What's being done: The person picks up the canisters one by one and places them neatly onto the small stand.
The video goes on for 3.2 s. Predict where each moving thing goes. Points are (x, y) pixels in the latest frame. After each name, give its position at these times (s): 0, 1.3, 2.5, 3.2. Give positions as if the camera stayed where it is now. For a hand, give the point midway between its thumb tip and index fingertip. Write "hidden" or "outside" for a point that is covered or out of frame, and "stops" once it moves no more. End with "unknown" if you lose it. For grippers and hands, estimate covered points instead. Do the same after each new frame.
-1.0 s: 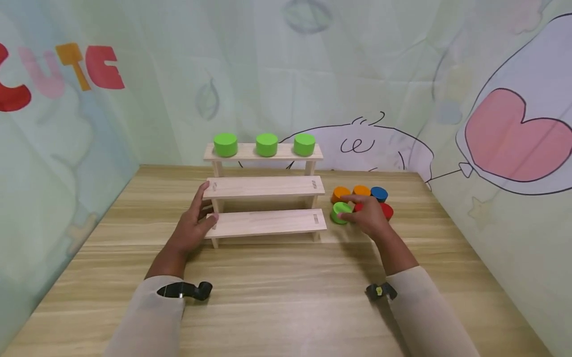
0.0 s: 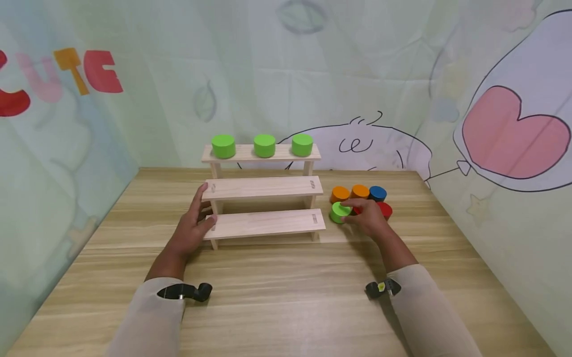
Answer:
green round canister: (341, 212) (340, 203) (345, 178) (323, 158)
right hand: (330, 210) (328, 201) (335, 180) (314, 160)

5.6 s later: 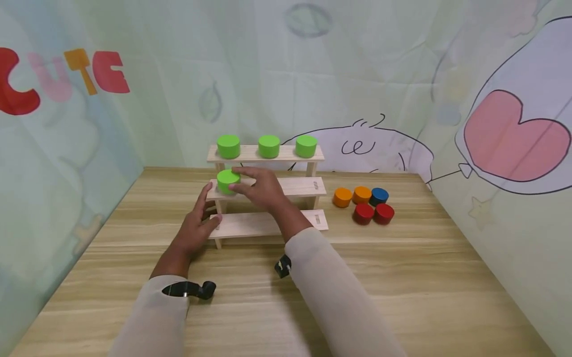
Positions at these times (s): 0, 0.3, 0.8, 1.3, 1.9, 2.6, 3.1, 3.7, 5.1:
right hand: (221, 178) (220, 180) (224, 181) (240, 182) (272, 191) (316, 195) (336, 193) (350, 199) (348, 211)

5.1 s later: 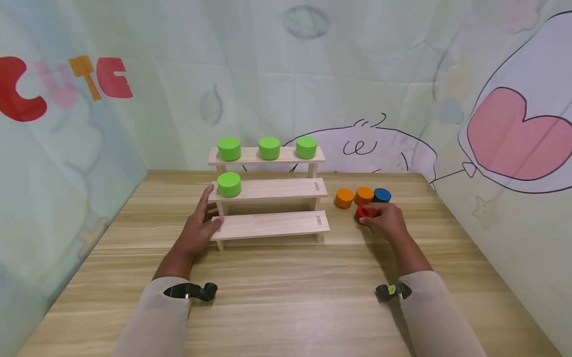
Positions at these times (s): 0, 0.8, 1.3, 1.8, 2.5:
red round canister: (365, 213) (364, 211) (364, 204) (361, 194) (336, 182)
right hand: (350, 212) (349, 208) (350, 200) (349, 191) (327, 180)

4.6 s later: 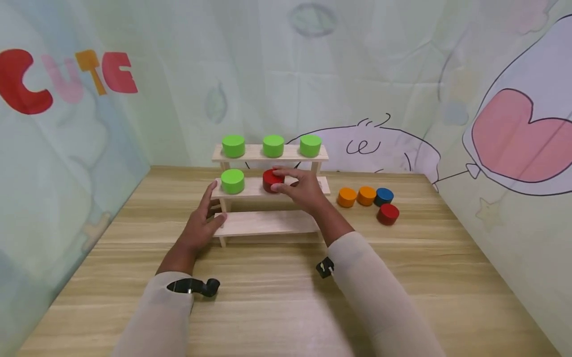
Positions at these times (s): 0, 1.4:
right hand: (261, 179) (272, 175)

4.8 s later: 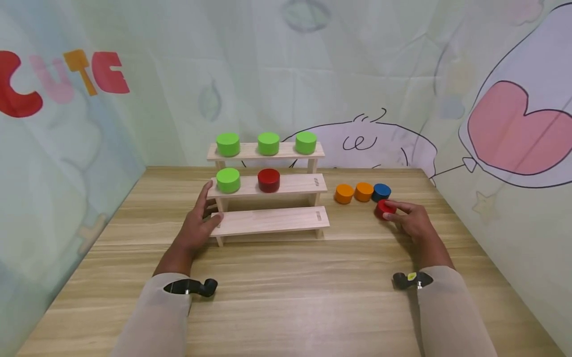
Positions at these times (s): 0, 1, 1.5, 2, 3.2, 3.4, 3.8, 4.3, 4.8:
red round canister: (385, 209) (382, 204) (377, 191) (368, 180) (342, 172) (335, 166) (327, 162) (315, 169) (310, 176)
right hand: (373, 207) (369, 200) (367, 186) (358, 177) (332, 170) (326, 165) (317, 160) (305, 168) (297, 174)

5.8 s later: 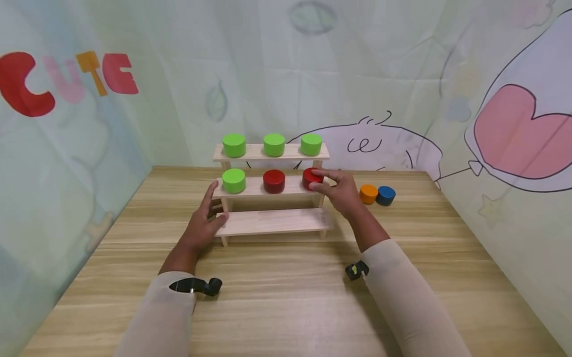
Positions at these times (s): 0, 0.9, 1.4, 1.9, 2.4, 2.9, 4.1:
right hand: (301, 178) (303, 178) (322, 173) (339, 176) (336, 183) (334, 189) (335, 195)

